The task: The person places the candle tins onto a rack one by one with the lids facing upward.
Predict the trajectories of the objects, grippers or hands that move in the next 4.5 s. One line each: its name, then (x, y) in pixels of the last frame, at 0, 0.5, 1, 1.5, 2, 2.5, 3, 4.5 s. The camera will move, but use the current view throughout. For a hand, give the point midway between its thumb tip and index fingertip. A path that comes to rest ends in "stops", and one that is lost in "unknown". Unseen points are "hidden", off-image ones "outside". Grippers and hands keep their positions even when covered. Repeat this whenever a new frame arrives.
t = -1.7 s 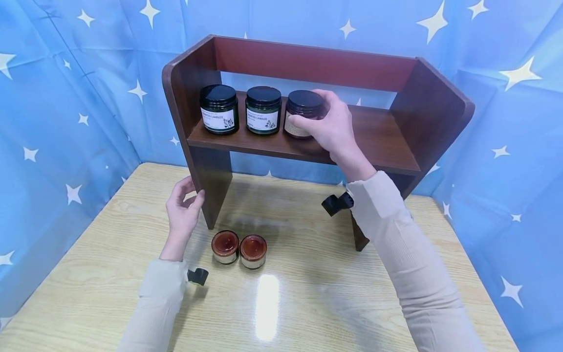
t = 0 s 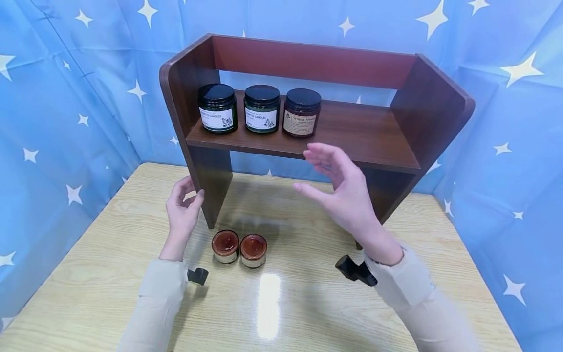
amber candle jar with black lid: (253, 250) (253, 250) (253, 250) (253, 250) (253, 250) (254, 250) (254, 249) (283, 230)
right hand: (309, 167) (297, 199) (282, 220) (270, 239) (262, 250) (258, 253) (257, 254) (286, 232)

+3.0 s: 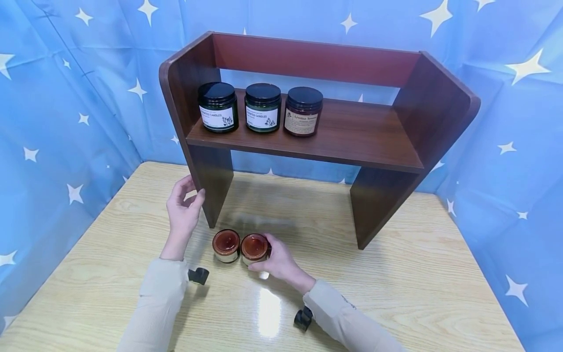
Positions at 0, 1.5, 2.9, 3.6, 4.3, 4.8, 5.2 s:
amber candle jar with black lid: (255, 249) (284, 230) (358, 182) (383, 133) (374, 113) (362, 110) (359, 110)
right hand: (258, 254) (287, 232) (357, 181) (384, 129) (377, 110) (375, 103) (365, 99)

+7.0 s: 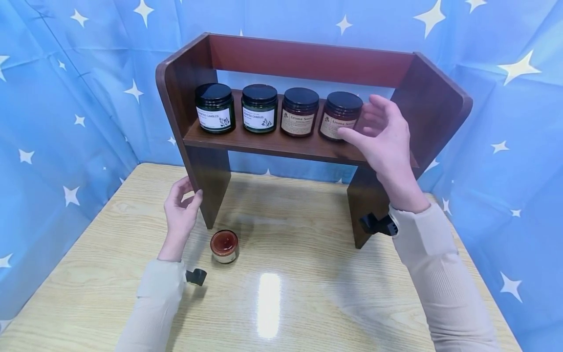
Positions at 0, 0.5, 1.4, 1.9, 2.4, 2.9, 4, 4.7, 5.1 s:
right hand: (362, 111) (363, 124) (343, 161) (319, 187) (299, 207) (281, 221) (248, 239) (236, 249) (232, 249)

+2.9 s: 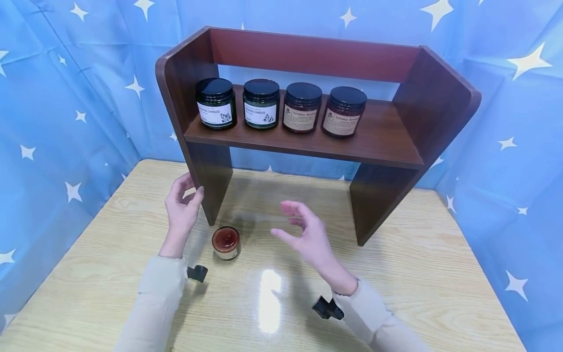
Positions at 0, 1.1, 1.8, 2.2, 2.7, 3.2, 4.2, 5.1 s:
amber candle jar with black lid: (226, 242) (226, 242) (226, 242) (227, 242) (227, 242) (229, 241) (243, 234) (278, 228)
right hand: (283, 219) (250, 236) (237, 246) (234, 247) (234, 245) (234, 244) (247, 237) (283, 232)

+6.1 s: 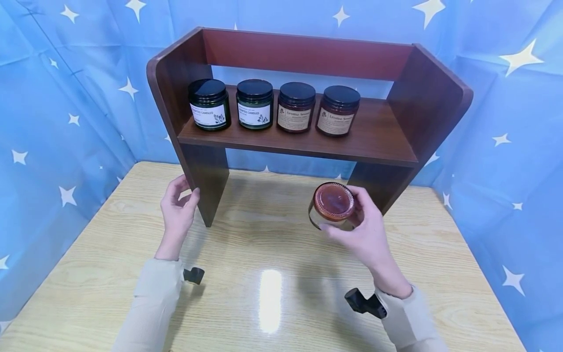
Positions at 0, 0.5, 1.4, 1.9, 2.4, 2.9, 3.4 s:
amber candle jar with black lid: (332, 207) (373, 186) (399, 141) (394, 122) (386, 115) (383, 117) (380, 118)
right hand: (336, 209) (377, 185) (406, 134) (396, 117) (391, 110) stops

